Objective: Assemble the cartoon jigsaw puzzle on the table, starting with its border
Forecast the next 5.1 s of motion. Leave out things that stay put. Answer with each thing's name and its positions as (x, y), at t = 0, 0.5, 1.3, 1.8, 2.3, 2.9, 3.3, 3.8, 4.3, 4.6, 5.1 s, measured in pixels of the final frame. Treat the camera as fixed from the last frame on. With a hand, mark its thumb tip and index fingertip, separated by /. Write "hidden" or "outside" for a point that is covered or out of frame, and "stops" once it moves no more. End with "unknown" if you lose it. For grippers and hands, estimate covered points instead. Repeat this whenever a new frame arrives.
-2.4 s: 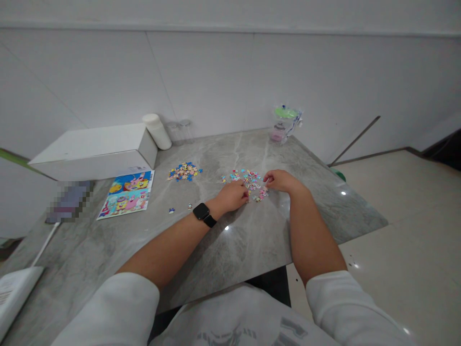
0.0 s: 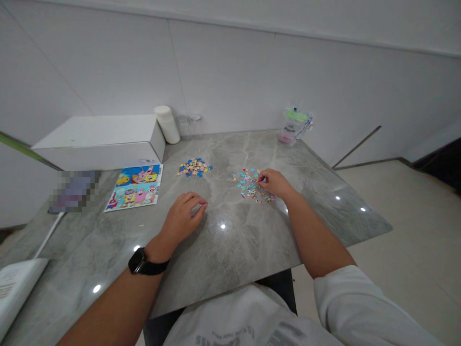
light blue puzzle piece: hidden hidden (279, 180) (276, 184) (282, 183) (276, 178) (278, 182) (233, 172) (210, 172) (209, 174) (214, 182)
left hand: (204, 205)/(206, 206) (202, 203)/(204, 203) (195, 199)/(197, 194) (197, 200)/(199, 195) (198, 200)/(201, 196) (198, 201)/(200, 196) (199, 201)/(202, 197) (214, 182)/(214, 186) (210, 172)/(206, 179) (209, 175)/(206, 182) (201, 183)/(204, 180)
right hand: (259, 185)/(258, 184) (263, 184)/(260, 182) (279, 181)/(278, 179) (277, 189)/(277, 188) (284, 188)/(281, 186) (279, 182)/(275, 181) (278, 185)/(278, 184) (232, 170)/(233, 166) (213, 163)/(213, 162) (210, 171)/(212, 172) (215, 180)/(216, 182)

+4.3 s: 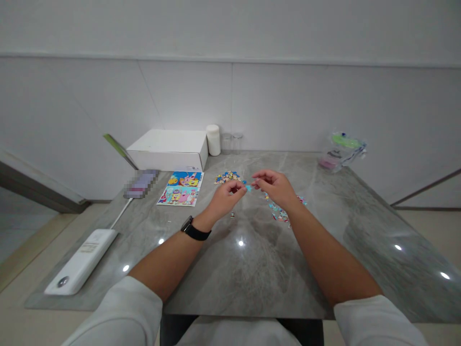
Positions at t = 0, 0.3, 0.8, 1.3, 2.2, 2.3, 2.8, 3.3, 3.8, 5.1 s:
light blue puzzle piece: (249, 188) (247, 189) (247, 197) (244, 198) (243, 197) (243, 197) (243, 196) (243, 196) (243, 196) (249, 197)
light blue puzzle piece: hidden hidden hidden hidden hidden hidden hidden hidden (290, 189) (251, 199)
left hand: (249, 188)/(243, 194) (246, 190)/(242, 196) (236, 195)/(239, 194) (239, 201)/(242, 200) (242, 204)/(243, 200) (242, 205)/(243, 200) (244, 203)/(242, 202) (239, 197)/(238, 197) (237, 196)/(239, 195) (247, 196)/(245, 199)
right hand: (253, 180)/(251, 179) (248, 187)/(248, 188) (248, 195)/(248, 197) (245, 199)/(246, 198) (266, 183)/(263, 183) (275, 181)/(274, 181) (300, 183)/(298, 183) unknown

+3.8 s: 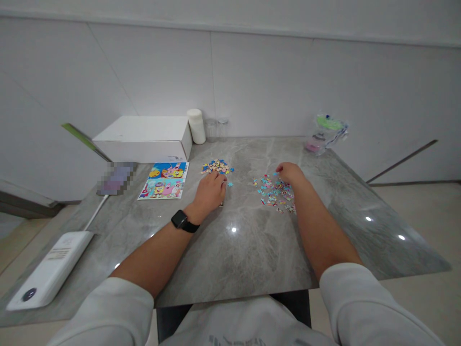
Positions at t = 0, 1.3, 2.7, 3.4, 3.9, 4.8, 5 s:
light blue puzzle piece: (277, 174) (238, 186) (237, 181) (236, 186) stops
left hand: (224, 184)/(226, 183) (235, 183)/(232, 186) (232, 182)/(231, 186) (232, 185)/(231, 189) stops
right hand: (281, 176)/(276, 173) (238, 184)/(236, 181) (237, 183)/(239, 186) (234, 188)/(238, 189) (238, 189)/(239, 192) (240, 186)/(239, 189) (240, 186)/(239, 189)

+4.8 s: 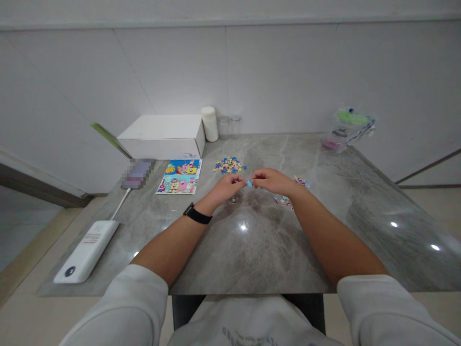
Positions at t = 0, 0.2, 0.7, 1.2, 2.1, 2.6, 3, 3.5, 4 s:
right hand: (254, 183)/(253, 187) (254, 184)/(252, 187) (253, 182)/(252, 186) (252, 181)/(252, 183) (252, 182)/(251, 181) (247, 181)/(246, 180) (256, 173)/(253, 171) (297, 166)/(294, 166) (290, 186)/(287, 185)

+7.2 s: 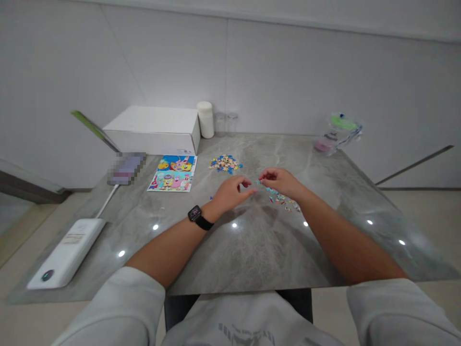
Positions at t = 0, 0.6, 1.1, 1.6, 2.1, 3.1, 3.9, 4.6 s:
turquoise and white puzzle piece: (258, 182) (242, 176) (226, 165) (222, 167) (228, 171) (216, 179) stops
left hand: (254, 190)/(251, 187) (240, 176)/(239, 180) (226, 166)/(226, 169) (221, 169)/(220, 173) (227, 172)/(226, 175) (216, 175)/(213, 177) (216, 165)/(215, 167) (222, 170)/(222, 171)
right hand: (261, 181)/(259, 181) (254, 175)/(253, 174) (279, 183)/(279, 184) (239, 167)/(239, 169) (228, 178)/(232, 182) (230, 191)/(231, 192) (275, 188)/(270, 184) (267, 178)/(265, 176)

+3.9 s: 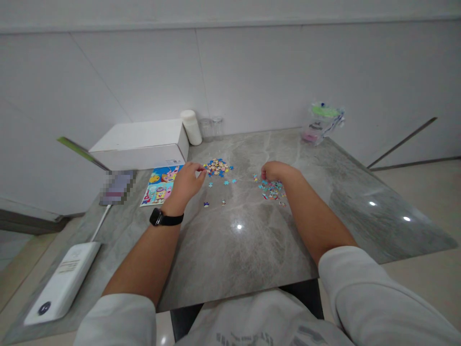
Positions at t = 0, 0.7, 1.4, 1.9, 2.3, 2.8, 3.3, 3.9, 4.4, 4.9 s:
turquoise puzzle piece: (262, 179) (255, 175) (239, 176) (240, 174) (234, 177) (235, 177) (235, 176) (229, 177) stops
left hand: (205, 171)/(204, 173) (211, 175)/(212, 176) (222, 187)/(225, 183) (224, 190)/(227, 187) (223, 191)/(225, 188) (224, 193)/(225, 189) (226, 194)/(227, 188) (226, 186)/(227, 178) (221, 186)/(221, 181) (221, 186)/(223, 182)
right hand: (267, 185)/(263, 181) (258, 177)/(256, 174) (241, 176)/(240, 173) (240, 174)/(239, 174) (236, 179)/(235, 179) (238, 177)/(237, 177) (237, 176)/(236, 176) (228, 180)/(229, 179) stops

